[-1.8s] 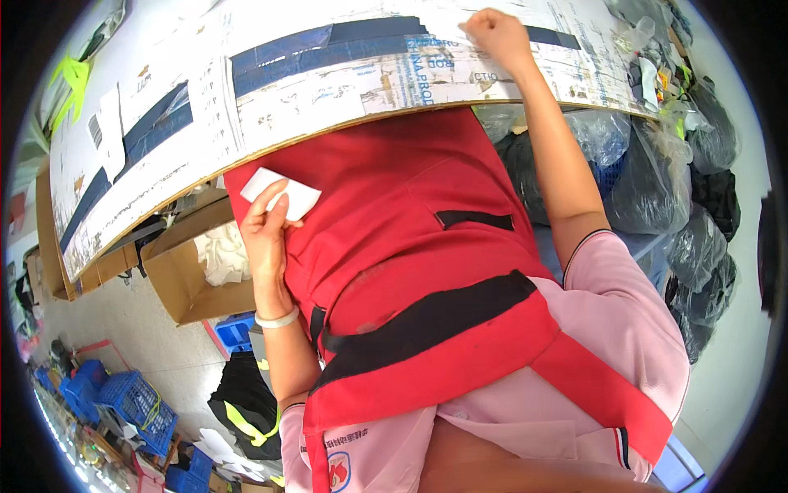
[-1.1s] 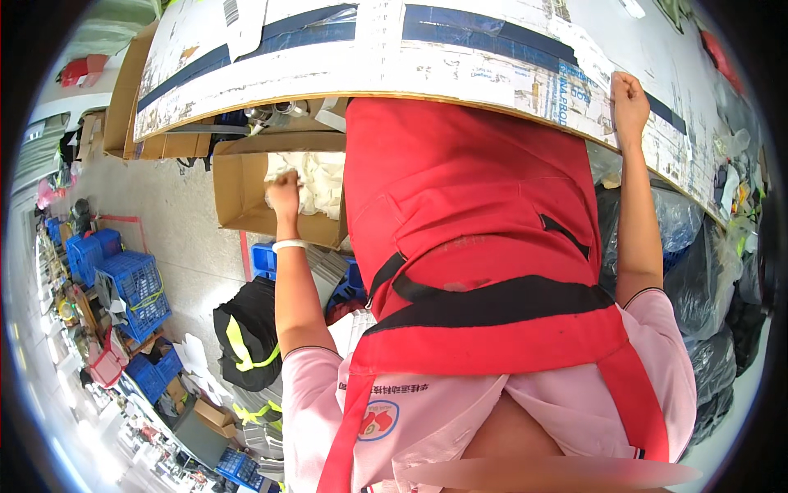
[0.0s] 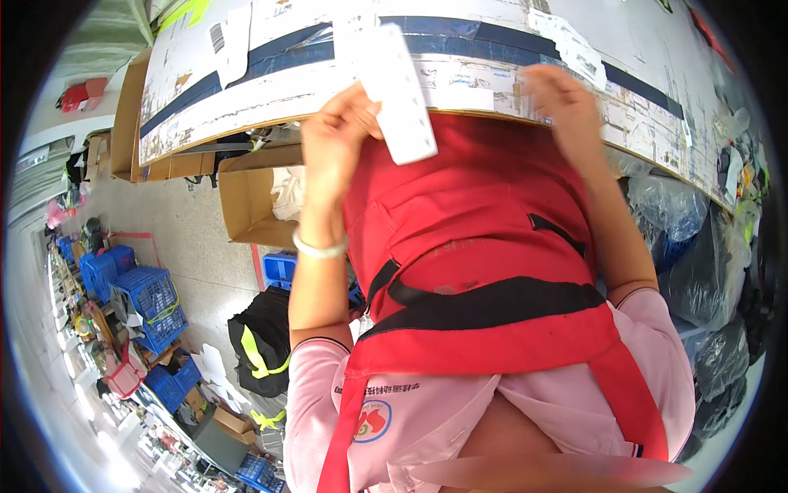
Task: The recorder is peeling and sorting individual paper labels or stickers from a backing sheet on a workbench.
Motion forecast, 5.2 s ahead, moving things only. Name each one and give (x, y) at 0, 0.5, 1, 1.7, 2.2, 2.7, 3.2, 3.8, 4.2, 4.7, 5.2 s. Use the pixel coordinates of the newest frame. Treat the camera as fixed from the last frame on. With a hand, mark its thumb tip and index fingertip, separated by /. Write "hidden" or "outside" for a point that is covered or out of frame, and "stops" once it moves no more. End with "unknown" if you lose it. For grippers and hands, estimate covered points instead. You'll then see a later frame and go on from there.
white barcode label sheet: (399, 95) (422, 164) (434, 174) (440, 173) (443, 167) (444, 169) (445, 172) (442, 171) (440, 167) (446, 167) (428, 169)
small barcode sticker: hidden hidden hidden (441, 142) (468, 92) (461, 94) (460, 96) (487, 78) (583, 59) hidden hidden
small barcode sticker: hidden hidden hidden hidden hidden hidden hidden hidden hidden (448, 145) (463, 96)
left hand: (378, 105)/(375, 87) (427, 145)/(433, 139) (443, 155)/(447, 152) (452, 151)/(451, 146) (428, 155)/(433, 153) (427, 156)/(435, 152) (428, 157)/(436, 156) (422, 158)/(430, 155) (420, 152)/(428, 147) (429, 149)/(435, 145) (411, 127)/(423, 134)
right hand: (532, 84)/(522, 77) (453, 132)/(450, 135) (467, 149)/(462, 153) (465, 139)/(462, 142) (486, 85)/(486, 91) (476, 88)/(478, 93) (472, 88)/(476, 94) (508, 75)/(504, 80) (587, 69)/(598, 69) (463, 143)/(461, 142) (483, 91)/(479, 91)

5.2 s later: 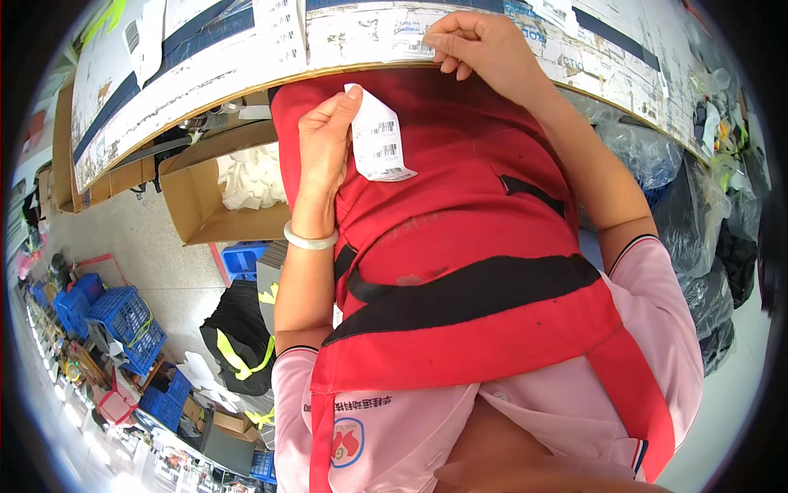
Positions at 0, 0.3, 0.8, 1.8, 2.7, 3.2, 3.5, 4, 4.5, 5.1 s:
white barcode label sheet: (377, 136) (381, 139) (382, 140) (370, 143) (381, 136) (403, 135) (383, 133) hidden hidden (387, 130)
small barcode sticker: (412, 47) (409, 45) (407, 46) (476, 13) hidden hidden hidden hidden hidden hidden
small barcode sticker: hidden hidden hidden hidden hidden (388, 122) (414, 48) (411, 46) (408, 46) (416, 46)
left hand: (352, 90)/(367, 96) (356, 92)/(371, 100) (358, 94)/(373, 104) (341, 98)/(359, 103) (372, 113)/(377, 88) (404, 129)/(404, 116) (373, 106)/(391, 109) unknown
right hand: (437, 40)/(432, 40) (432, 34)/(432, 43) (429, 35)/(431, 42) (505, 11)/(500, 16) (398, 131)/(403, 135) (411, 104)/(411, 102) (429, 40)/(429, 43) (427, 34)/(430, 42) (425, 34)/(428, 44) (433, 34)/(434, 42)

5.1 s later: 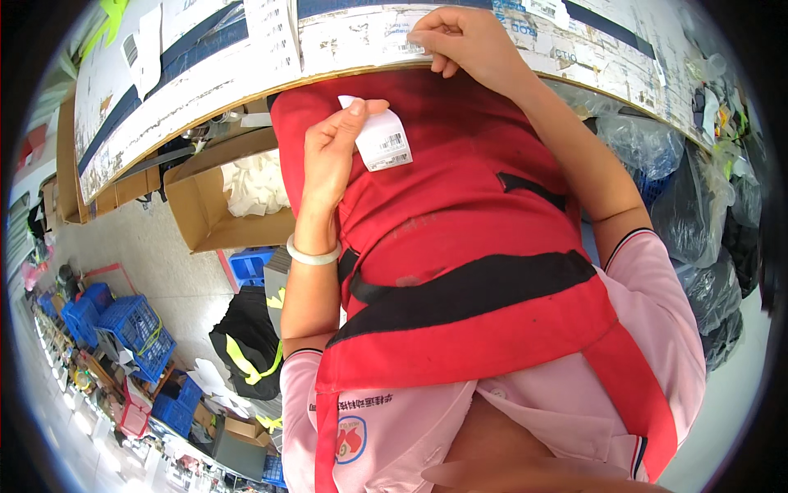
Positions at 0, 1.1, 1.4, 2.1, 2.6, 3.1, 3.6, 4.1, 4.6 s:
small barcode sticker: hidden (367, 116) (375, 116) (398, 49) (396, 49) (404, 47) (409, 97) (405, 104) (540, 10)
left hand: (362, 105)/(383, 106) (380, 129)/(379, 112) (376, 123)/(388, 122) (356, 106)/(380, 114) (361, 109)/(383, 114) (358, 110)/(382, 113) (376, 116)/(384, 110) (377, 122)/(382, 121) (384, 139)/(381, 114)
right hand: (420, 35)/(422, 43) (394, 117)/(395, 122) (400, 94)/(398, 94) (416, 35)/(419, 45) (415, 37)/(417, 47) (419, 34)/(420, 40) (435, 80)/(430, 83) (421, 94)/(413, 84) (544, 16)/(548, 13)

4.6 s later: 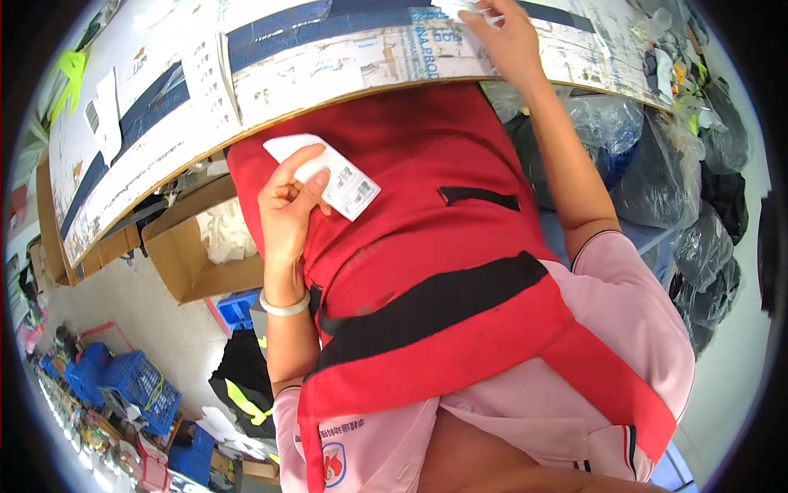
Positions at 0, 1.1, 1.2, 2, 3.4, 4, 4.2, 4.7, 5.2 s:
white barcode label sheet: (327, 174) (312, 163) (314, 167) (316, 164) (309, 163) (319, 157) (312, 164) (310, 160) (301, 154)
small barcode sticker: hidden (329, 84) (329, 84) (323, 83) (325, 140) (340, 129) (391, 44) hidden hidden
small barcode sticker: hidden hidden hidden hidden hidden hidden hidden (343, 178) (324, 164)
left hand: (327, 174)/(322, 149) (288, 156)/(323, 161) (288, 155)/(323, 161) (298, 154)/(328, 158) (305, 156)/(316, 154) (318, 154)/(326, 152) (298, 164)/(317, 159) (322, 167)/(325, 151) (330, 170)/(333, 162)
right hand: (468, 15)/(473, 11) (343, 70)/(344, 75) (342, 71)/(344, 77) (340, 69)/(345, 77) (334, 133)/(335, 134) (346, 127)/(343, 125) (410, 39)/(406, 35) (361, 170)/(364, 167) (338, 150)/(339, 150)

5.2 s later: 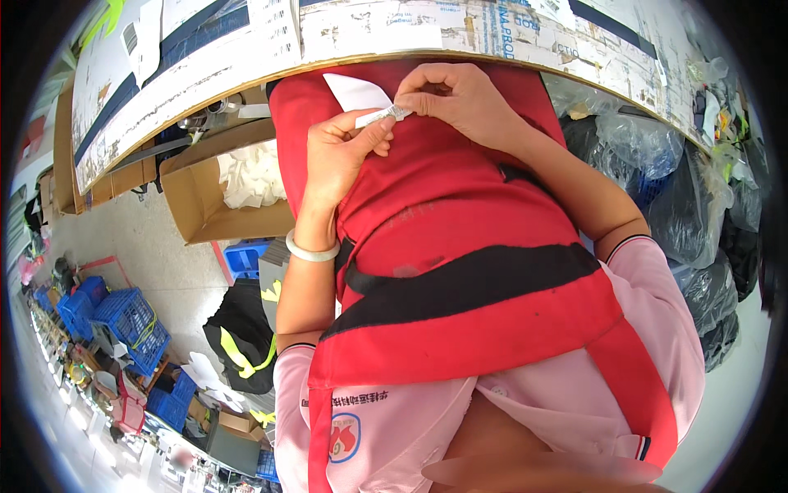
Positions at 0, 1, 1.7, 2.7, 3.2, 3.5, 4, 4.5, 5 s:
white barcode label sheet: (362, 100) (368, 115) (371, 118) (375, 114) (381, 118) (371, 112) (304, 145) hidden hidden
small barcode sticker: (384, 116) (399, 35) (398, 37) (398, 95) (408, 92) (417, 81) (561, 11) hidden hidden
left hand: (387, 123)/(392, 116) (360, 103)/(382, 113) (366, 105)/(385, 114) (373, 109)/(384, 111) (380, 111)/(390, 114) (370, 114)/(383, 113) (292, 140)/(296, 127) (263, 179)/(266, 172) (249, 192)/(233, 196)
right hand: (405, 103)/(403, 104) (421, 24)/(422, 33) (419, 26)/(422, 36) (416, 83)/(410, 83) (421, 87)/(415, 90) (436, 68)/(429, 73) (565, 20)/(574, 9) outside outside

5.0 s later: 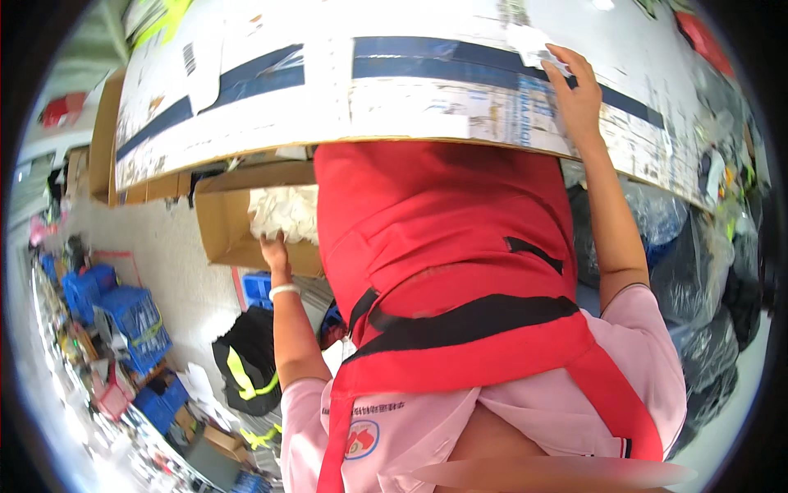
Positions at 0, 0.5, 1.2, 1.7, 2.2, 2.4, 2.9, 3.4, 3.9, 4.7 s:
white barcode label sheet: hidden (333, 82) (370, 126) (389, 199) (394, 211) (394, 214) (423, 202) (412, 199) (416, 202) (418, 204)
small barcode sticker: hidden hidden hidden hidden hidden hidden (413, 163) (467, 112) hidden hidden
left hand: (280, 230)/(264, 230) (327, 94)/(302, 83) (360, 147)/(340, 116) (395, 178)/(399, 168) (405, 185)/(406, 169) (401, 194)/(402, 182) (409, 180)/(414, 174) (394, 182)/(402, 180) (398, 185)/(405, 184) (402, 187)/(410, 183)
right hand: (546, 65)/(549, 47) (392, 119)/(384, 108) (390, 158)/(392, 157) (415, 162)/(412, 162) (416, 184)/(412, 192) (421, 189)/(414, 195) (435, 154)/(432, 157) (460, 120)/(460, 81) (435, 141)/(419, 95) (420, 146)/(394, 99)

